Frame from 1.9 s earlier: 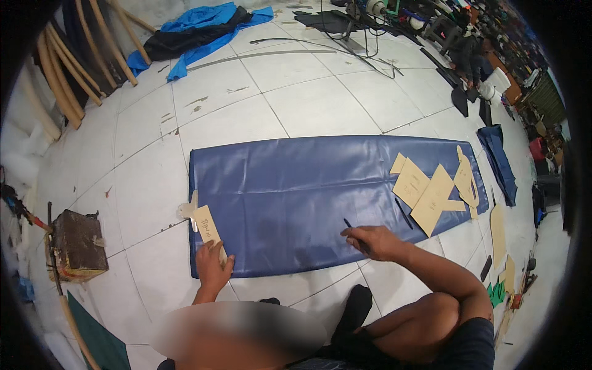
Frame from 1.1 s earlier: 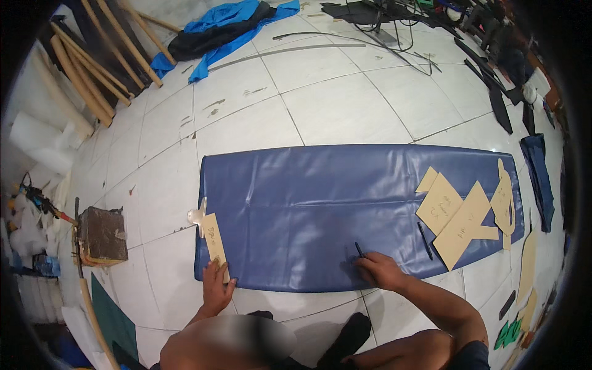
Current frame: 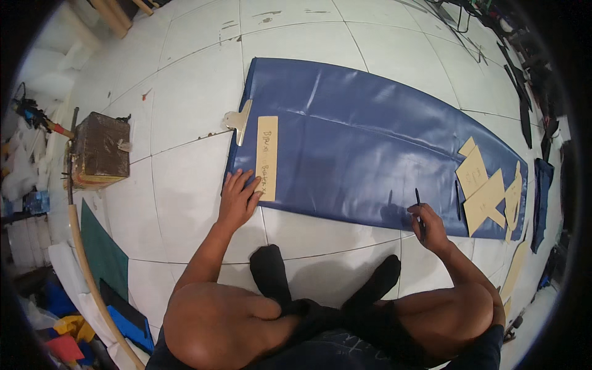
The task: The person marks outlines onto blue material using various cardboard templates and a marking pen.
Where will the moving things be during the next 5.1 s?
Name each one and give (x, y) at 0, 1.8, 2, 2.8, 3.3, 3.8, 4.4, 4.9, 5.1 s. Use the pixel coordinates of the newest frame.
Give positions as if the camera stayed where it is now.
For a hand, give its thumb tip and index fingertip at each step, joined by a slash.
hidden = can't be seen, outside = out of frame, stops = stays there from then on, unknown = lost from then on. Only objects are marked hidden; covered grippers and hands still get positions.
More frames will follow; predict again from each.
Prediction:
long rectangular cardboard template: (266, 158) (280, 160) (279, 160) (280, 161) (280, 157) stops
left hand: (258, 194)/(258, 179) (266, 196)/(268, 184) (267, 197)/(268, 184) (267, 198)/(269, 184) (267, 193)/(269, 180) stops

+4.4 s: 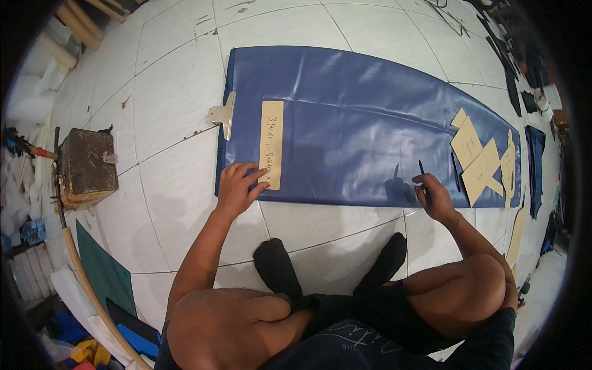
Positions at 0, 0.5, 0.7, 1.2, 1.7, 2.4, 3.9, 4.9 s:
black marking pen: (424, 180) (424, 180) (424, 180) (424, 180) (424, 180) (423, 180) (392, 136) (314, 164)
left hand: (265, 185)/(264, 172) (265, 186)/(264, 172) (265, 185)/(264, 171) (265, 185)/(263, 171) (265, 186)/(263, 171) (264, 186)/(262, 171) (265, 185)/(269, 160) (267, 185)/(274, 163)
right hand: (419, 189)/(416, 181) (419, 189)/(416, 181) (419, 189)/(416, 181) (419, 189)/(417, 181) (419, 189)/(417, 181) (419, 190)/(416, 181) (390, 143)/(378, 131) (296, 169)/(295, 167)

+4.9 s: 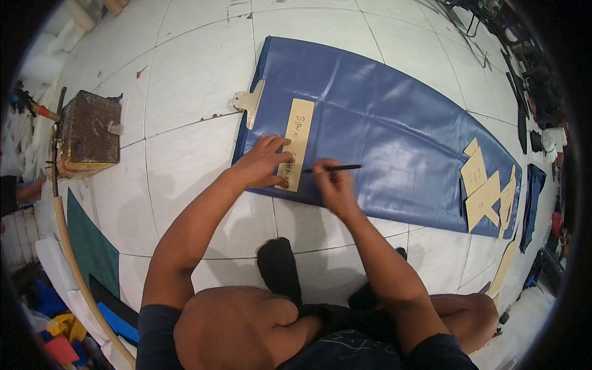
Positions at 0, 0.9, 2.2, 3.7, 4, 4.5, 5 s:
long rectangular cardboard template: (296, 144) (291, 146) (287, 146) stops
black marking pen: (333, 168) (320, 146) (299, 146) (298, 141) stops
left hand: (279, 182)/(290, 160) (280, 187)/(286, 161) (273, 189)/(277, 162) (272, 189)/(282, 155) stops
right hand: (314, 170)/(313, 168) (316, 158)/(314, 145) (296, 158)/(293, 141) stops

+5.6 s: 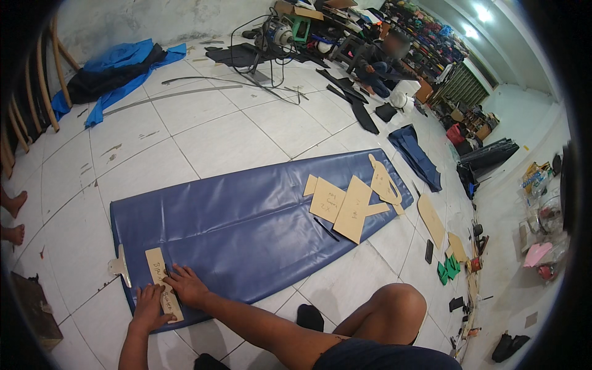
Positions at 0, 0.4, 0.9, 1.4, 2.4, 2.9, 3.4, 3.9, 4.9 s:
black marking pen: (171, 277) (171, 278) (300, 158) (368, 107) (303, 234) (209, 233) (191, 308) (191, 302) (188, 303)
right hand: (174, 290)/(165, 278) (174, 290)/(165, 276) (292, 165)/(289, 150) (368, 113)/(366, 93) (295, 236)/(292, 231) (205, 248)/(201, 244) (186, 312)/(181, 309) stops

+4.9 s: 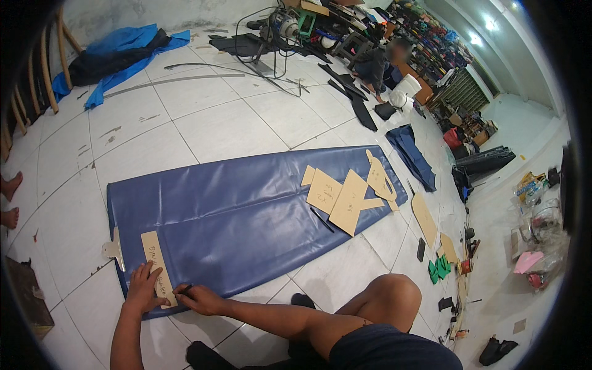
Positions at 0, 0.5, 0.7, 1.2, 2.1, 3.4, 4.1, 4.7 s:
black marking pen: (182, 290) (185, 286) (179, 289) (181, 297) (190, 293) (189, 291) (191, 291) (179, 273)
right hand: (180, 297)/(177, 292) (182, 299)/(179, 295) (177, 300)/(176, 296) (174, 306)/(172, 305) (183, 303)/(181, 298) (184, 302)/(183, 299) (184, 302)/(182, 300) (179, 271)/(170, 264)

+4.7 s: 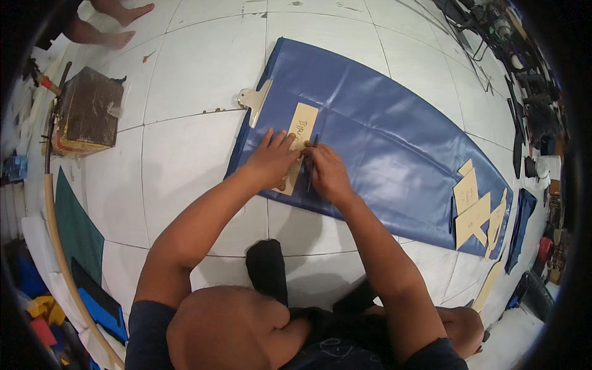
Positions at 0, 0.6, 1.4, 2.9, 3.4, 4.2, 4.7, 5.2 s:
black marking pen: (312, 164) (316, 158) (288, 165) (308, 107) (312, 97) (315, 97) (332, 103) (324, 106)
left hand: (279, 184)/(295, 153) (299, 193)/(295, 182) (316, 207)/(307, 183) (298, 173)/(297, 153) (299, 149)/(302, 139) (292, 164)/(304, 129) (292, 165)/(307, 125) (288, 166)/(305, 124)
right hand: (313, 163)/(308, 150) (314, 157)/(311, 148) (276, 179)/(279, 176) (296, 118)/(300, 116) (303, 104)/(305, 102) (307, 102)/(309, 101) (318, 107)/(320, 106) (318, 109)/(320, 109)

